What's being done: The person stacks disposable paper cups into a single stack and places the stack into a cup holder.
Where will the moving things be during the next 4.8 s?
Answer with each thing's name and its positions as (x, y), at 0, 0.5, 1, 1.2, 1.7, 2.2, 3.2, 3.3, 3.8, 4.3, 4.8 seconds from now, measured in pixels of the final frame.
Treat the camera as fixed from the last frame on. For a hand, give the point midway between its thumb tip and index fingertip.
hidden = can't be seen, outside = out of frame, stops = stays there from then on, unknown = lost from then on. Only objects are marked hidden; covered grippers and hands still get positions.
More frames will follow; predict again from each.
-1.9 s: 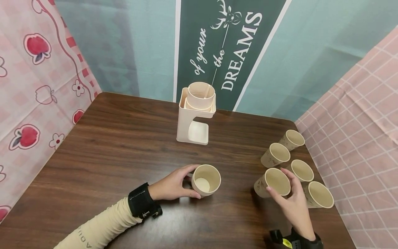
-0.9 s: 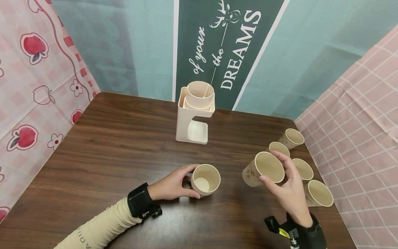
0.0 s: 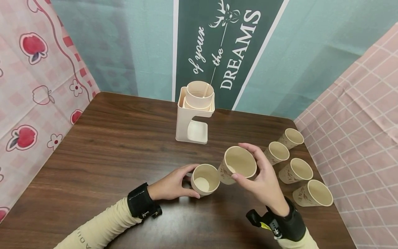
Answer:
brown paper cup: (238, 165) (221, 164) (211, 169) (212, 170) (211, 174) (208, 176) (206, 178) stops
right hand: (241, 161) (222, 161) (211, 166) (211, 167) (210, 172) (208, 174) stops

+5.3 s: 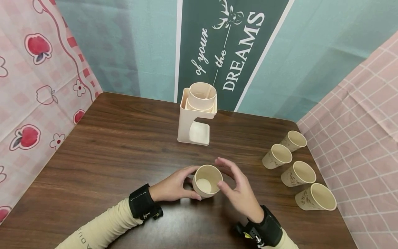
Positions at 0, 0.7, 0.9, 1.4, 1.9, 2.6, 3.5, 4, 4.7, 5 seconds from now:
right hand: (221, 172) (272, 164) (289, 163) (326, 168) (345, 179) (333, 192) (329, 193) (329, 193) (337, 190) (340, 189)

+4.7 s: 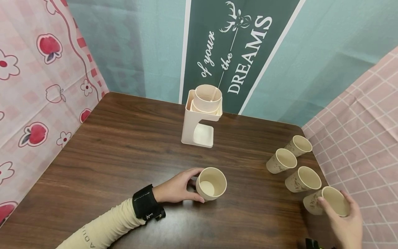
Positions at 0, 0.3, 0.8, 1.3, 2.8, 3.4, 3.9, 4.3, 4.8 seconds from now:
brown paper cup: (328, 202) (331, 200) (334, 195) (329, 187) (255, 169) (224, 173) (218, 177) (215, 179) (214, 181)
right hand: (343, 197) (346, 196) (347, 190) (340, 181) (259, 166) (225, 172) (217, 174) (215, 177) (212, 180)

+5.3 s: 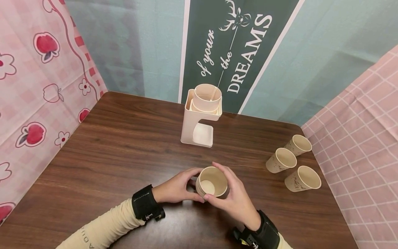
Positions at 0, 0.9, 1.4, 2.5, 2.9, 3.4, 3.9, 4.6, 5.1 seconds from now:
right hand: (211, 181) (219, 181) (240, 173) (328, 168) (333, 172) (329, 178) (321, 178) stops

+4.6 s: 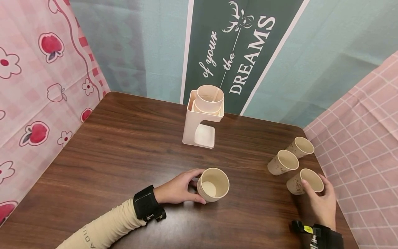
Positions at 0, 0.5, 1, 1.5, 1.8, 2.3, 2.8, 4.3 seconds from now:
brown paper cup: (306, 182) (308, 182) (310, 180) (310, 176) (308, 174) (294, 169) (270, 167) (220, 178)
right hand: (320, 180) (322, 180) (322, 177) (324, 174) (321, 171) (307, 163) (279, 162) (225, 177)

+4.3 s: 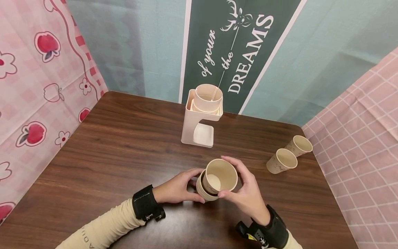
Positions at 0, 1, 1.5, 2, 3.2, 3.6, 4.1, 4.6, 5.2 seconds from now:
right hand: (225, 176) (217, 181) (216, 182) (216, 181) (228, 175) (256, 160) (298, 151) (307, 152) (298, 157)

